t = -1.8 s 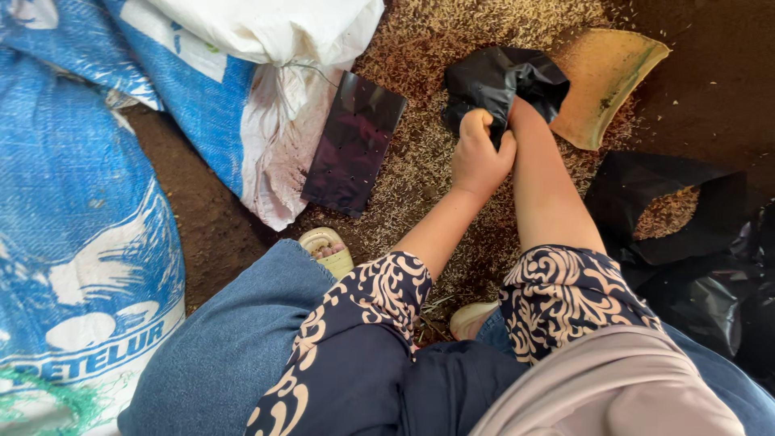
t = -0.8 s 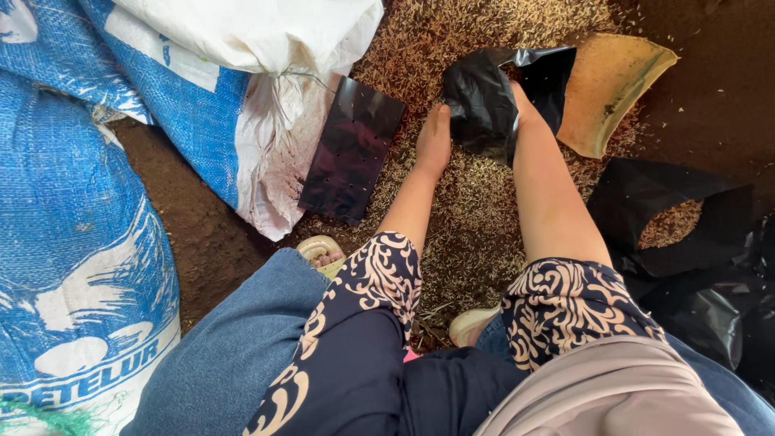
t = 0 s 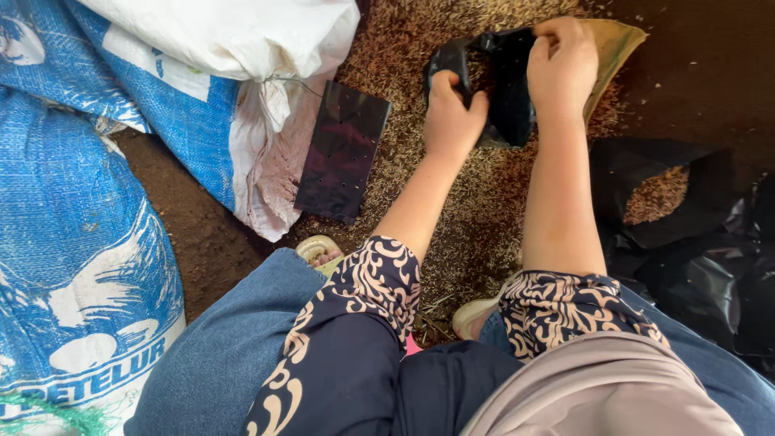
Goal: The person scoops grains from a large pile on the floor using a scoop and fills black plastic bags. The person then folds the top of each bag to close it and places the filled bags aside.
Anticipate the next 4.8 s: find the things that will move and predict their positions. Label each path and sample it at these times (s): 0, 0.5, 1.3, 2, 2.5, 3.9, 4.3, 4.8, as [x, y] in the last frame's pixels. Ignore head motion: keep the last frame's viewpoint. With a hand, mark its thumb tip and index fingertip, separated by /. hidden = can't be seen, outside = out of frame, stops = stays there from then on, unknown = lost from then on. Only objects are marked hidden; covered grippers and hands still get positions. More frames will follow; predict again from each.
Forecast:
black plastic planting bag: [490, 85] [468, 103] [487, 93] [487, 93] [487, 93] [438, 134] [477, 119] [454, 135]
yellowish cut plastic scoop: [612, 55] [612, 55] [602, 73] [639, 12] outside [534, 135] [533, 131] [490, 113]
left hand: [481, 95]/[455, 84] [411, 83]/[405, 81] [423, 21]/[417, 22] outside unknown
right hand: [537, 49]/[541, 39] [539, 86]/[535, 79] [631, 48]/[674, 44] [648, 47]/outside [577, 33]/outside [555, 141]/[564, 127] [547, 131]/[572, 113] [469, 133]/[532, 84]

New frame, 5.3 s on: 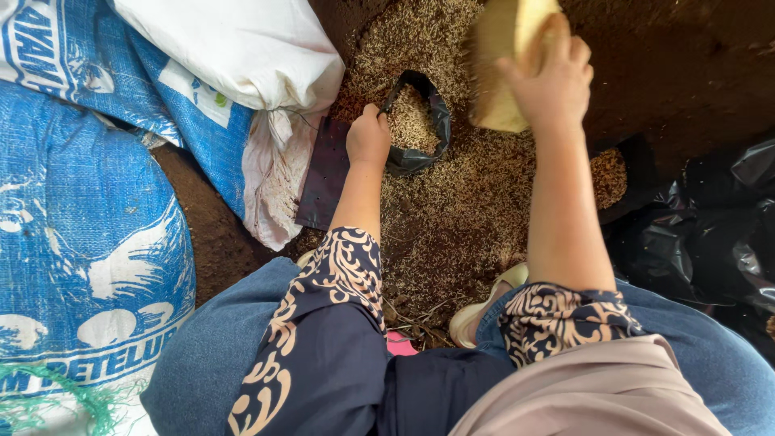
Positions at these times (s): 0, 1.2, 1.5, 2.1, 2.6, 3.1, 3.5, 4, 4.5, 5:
black plastic planting bag: [415, 121] [422, 100] [426, 108] [422, 97] [422, 97] [422, 97] [418, 107] [417, 100] [422, 96] [423, 97]
yellowish cut plastic scoop: [511, 63] [514, 84] stops
left hand: [383, 115]/[377, 118] [384, 122]/[375, 132] [391, 118]/[382, 129] [358, 115]/[372, 129] [436, 161]/[434, 158] [473, 82]/[468, 70] [402, 106]/[396, 91] [402, 116]/[373, 80] [392, 111]/[368, 88] [392, 108]/[373, 93]
right hand: [500, 71]/[558, 22] [469, 91]/[470, 92] [464, 101]/[473, 104] [473, 116]/[468, 112] [434, 155]/[447, 149] [483, 62]/[474, 69] [426, 83]/[419, 78] [430, 96]/[424, 77] [419, 196]/[424, 171] [478, 110]/[478, 103]

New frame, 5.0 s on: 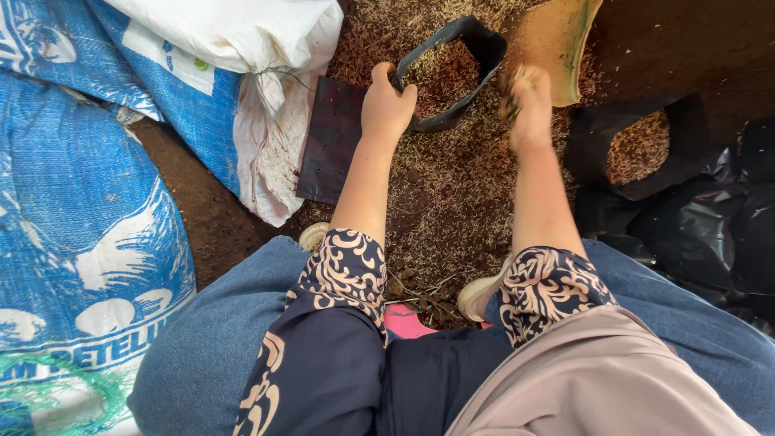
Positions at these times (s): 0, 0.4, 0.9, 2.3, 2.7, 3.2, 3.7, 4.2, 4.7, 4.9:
black plastic planting bag: [448, 75] [440, 76] [468, 86] [450, 84] [457, 75] [462, 79] [446, 86] [426, 71] [436, 84] [437, 89]
left hand: [411, 88]/[389, 69] [405, 66]/[395, 69] [501, 110]/[493, 114] [417, 154]/[415, 135] [414, 151]/[409, 132] [448, 103]/[428, 113] [414, 57]/[406, 45] [405, 71]/[405, 62] [433, 110]/[425, 105] [419, 89]/[397, 83]
right hand: [513, 87]/[513, 79] [444, 64]/[435, 53] [489, 95]/[486, 85] [441, 106]/[456, 104] [454, 97]/[460, 94] [484, 40]/[503, 14] [477, 97]/[481, 104] [440, 75]/[442, 70] [449, 61]/[446, 59] [463, 54]/[492, 37]

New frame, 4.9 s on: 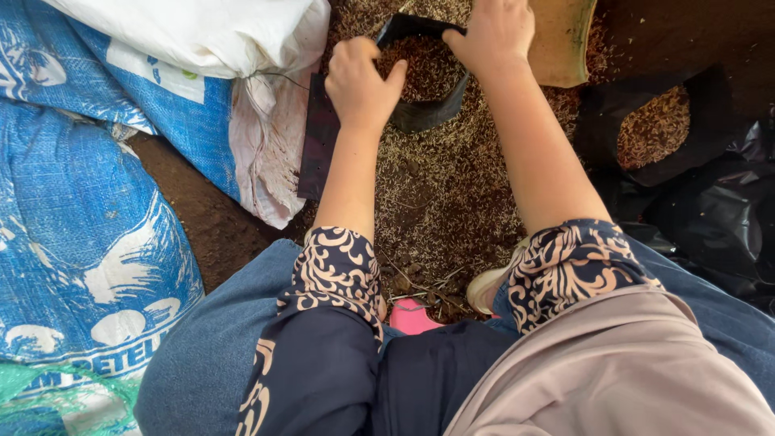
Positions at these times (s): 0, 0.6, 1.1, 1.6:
black plastic planting bag: [421, 73] [524, 62] [711, 96] [708, 113]
left hand: [403, 73]/[379, 68] [477, 56]/[470, 44] [686, 115]/[684, 100] [600, 160]/[584, 128]
right hand: [451, 28]/[481, 6] [517, 25]/[539, 26] [590, 33]/[607, 30] [599, 49]/[619, 39]

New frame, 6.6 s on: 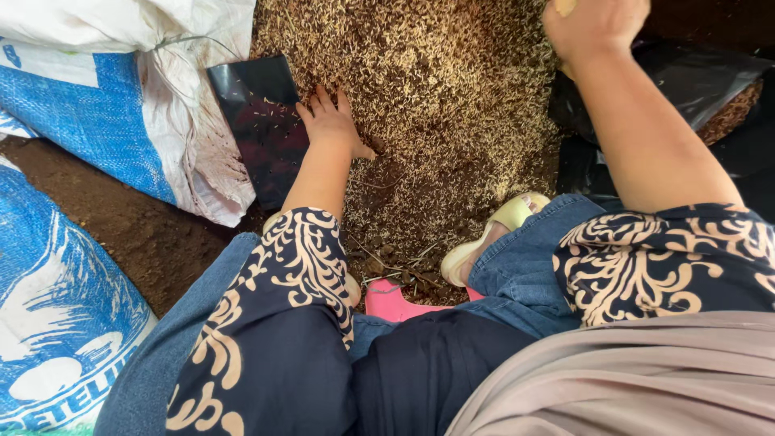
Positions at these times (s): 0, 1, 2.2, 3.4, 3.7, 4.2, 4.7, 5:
yellowish cut plastic scoop: hidden [486, 52] [441, 58] [441, 58] [429, 52] [453, 12] outside outside
flat folded black plastic bag: [262, 127] [262, 127] [262, 127] [262, 127] [253, 137] [240, 148] [227, 153] [246, 161]
left hand: [371, 160]/[335, 88] [407, 133]/[358, 78] [368, 115]/[366, 104] [362, 86]/[362, 87] [321, 118]/[312, 67] [290, 121]/[258, 88] [281, 147]/[253, 97] [298, 139]/[279, 108]

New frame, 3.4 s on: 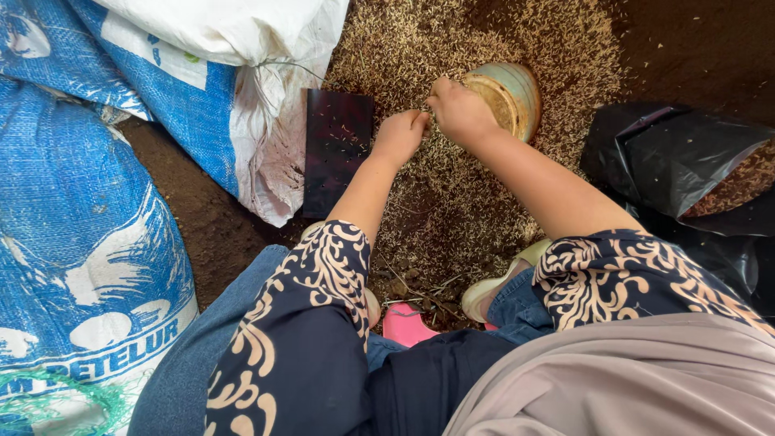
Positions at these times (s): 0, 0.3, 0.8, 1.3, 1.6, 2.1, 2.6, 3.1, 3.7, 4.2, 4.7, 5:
yellowish cut plastic scoop: [506, 99] [501, 100] [527, 72] [534, 7] [396, 25] [435, 38] [494, 10] outside [505, 53] [532, 134] [498, 241] [498, 241]
flat folded black plastic bag: [335, 145] [324, 145] [304, 154] [291, 156] [303, 167] [299, 162] [304, 161] [301, 155] [299, 161] [336, 201] [336, 201] [348, 194]
left hand: [421, 122]/[419, 123] [374, 143]/[378, 98] [346, 141]/[325, 107] [333, 161]/[318, 114] [348, 157]/[337, 128] [351, 151]/[324, 103] [358, 163]/[329, 107] [356, 161]/[327, 102] [344, 146]/[324, 105] [351, 111]/[354, 111] [371, 150]/[360, 138] [373, 153]/[365, 135]
right hand: [433, 102]/[438, 94] [467, 131]/[472, 85] [515, 83]/[562, 16] [537, 47]/outside [418, 42]/[375, 2] [468, 54]/[431, 21] unknown

